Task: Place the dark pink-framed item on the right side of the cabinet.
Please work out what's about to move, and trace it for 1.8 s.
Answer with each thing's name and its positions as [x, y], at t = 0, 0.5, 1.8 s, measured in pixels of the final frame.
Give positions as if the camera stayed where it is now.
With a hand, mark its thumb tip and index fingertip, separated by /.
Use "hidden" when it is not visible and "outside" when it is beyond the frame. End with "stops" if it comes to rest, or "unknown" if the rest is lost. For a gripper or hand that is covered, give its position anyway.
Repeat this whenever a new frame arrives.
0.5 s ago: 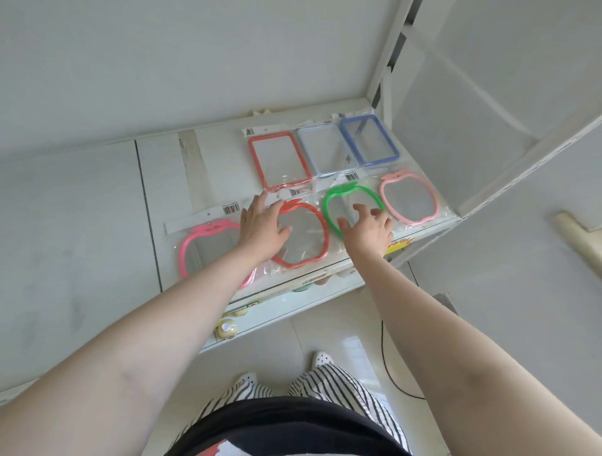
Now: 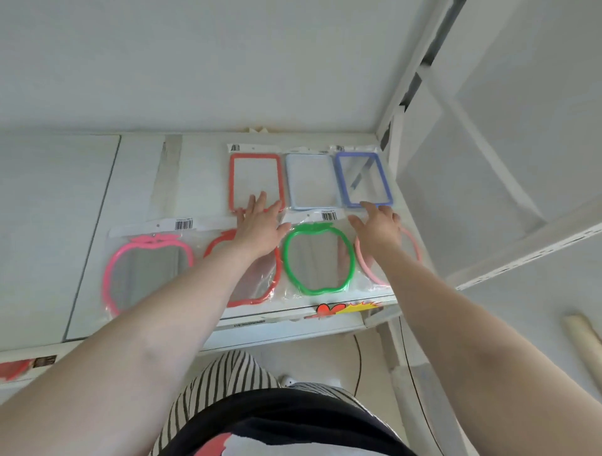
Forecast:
left hand: [287, 221]/[279, 198] [301, 202]/[296, 186] [337, 250]/[331, 218]
right hand: [355, 215]/[365, 202] [345, 197]/[348, 183] [368, 234]/[371, 217]

